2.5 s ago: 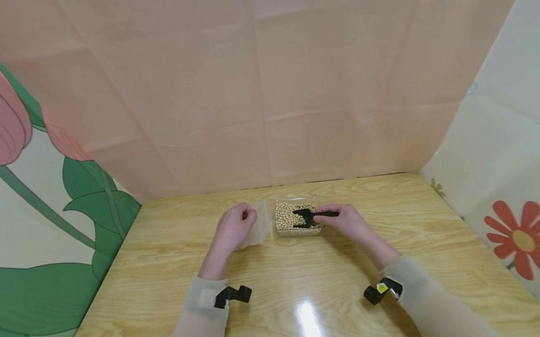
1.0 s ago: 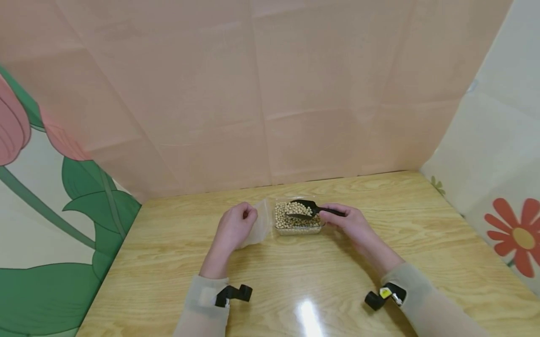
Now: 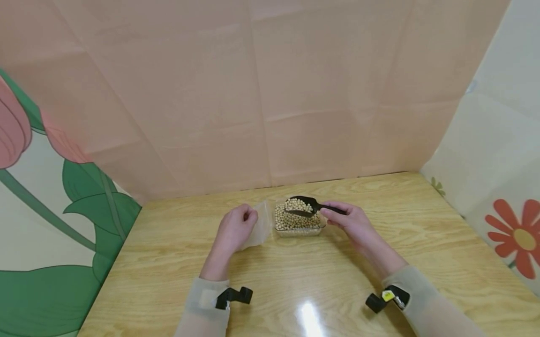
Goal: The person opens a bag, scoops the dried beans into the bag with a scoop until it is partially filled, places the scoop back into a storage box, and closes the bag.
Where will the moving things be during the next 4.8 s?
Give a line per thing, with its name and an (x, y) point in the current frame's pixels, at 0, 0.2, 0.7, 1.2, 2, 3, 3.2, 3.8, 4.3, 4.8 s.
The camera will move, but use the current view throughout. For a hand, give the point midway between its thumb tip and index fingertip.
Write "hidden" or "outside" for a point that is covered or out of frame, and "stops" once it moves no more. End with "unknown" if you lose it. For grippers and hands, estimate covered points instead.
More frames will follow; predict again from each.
black plastic scoop: (310, 206) (308, 207) (298, 209) (287, 211) (281, 214) (279, 217) (279, 218) (278, 218) (284, 211) (304, 204)
right hand: (331, 208) (329, 207) (320, 209) (309, 210) (301, 213) (296, 217) (295, 219) (293, 219) (303, 211) (323, 205)

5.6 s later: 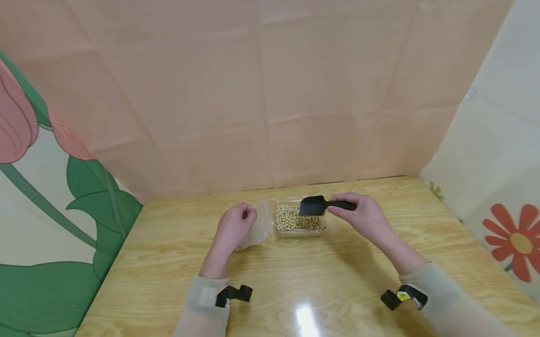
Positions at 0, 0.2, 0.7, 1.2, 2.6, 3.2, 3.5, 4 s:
black plastic scoop: (321, 205) (323, 206) (325, 205) (323, 206) (314, 211) (309, 214) stops
right hand: (339, 205) (340, 205) (341, 205) (338, 205) (328, 209) (322, 212) stops

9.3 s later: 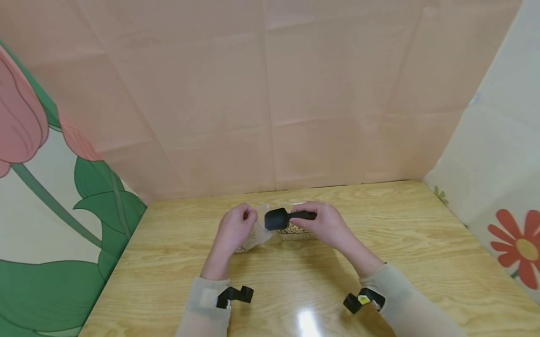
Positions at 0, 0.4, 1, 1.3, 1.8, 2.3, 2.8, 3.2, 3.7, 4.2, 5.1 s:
black plastic scoop: (284, 218) (286, 216) (299, 211) (305, 209) (314, 210) (319, 213) (320, 216) (317, 219) (313, 219) (310, 220) (307, 222)
right hand: (301, 218) (304, 216) (318, 212) (325, 209) (333, 210) (336, 212) (337, 215) (334, 217) (329, 217) (324, 219) (320, 220)

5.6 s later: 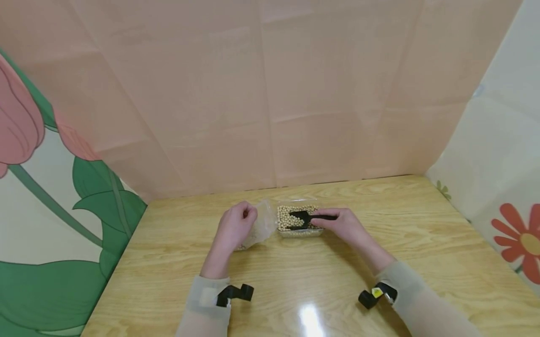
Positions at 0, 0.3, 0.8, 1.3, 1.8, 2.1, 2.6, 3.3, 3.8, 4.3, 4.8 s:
black plastic scoop: (307, 219) (307, 219) (308, 214) (309, 210) (309, 207) (307, 207) (298, 208) (286, 213) (279, 214) stops
right hand: (321, 217) (323, 217) (325, 214) (328, 212) (330, 209) (328, 208) (320, 209) (306, 212) (297, 213) stops

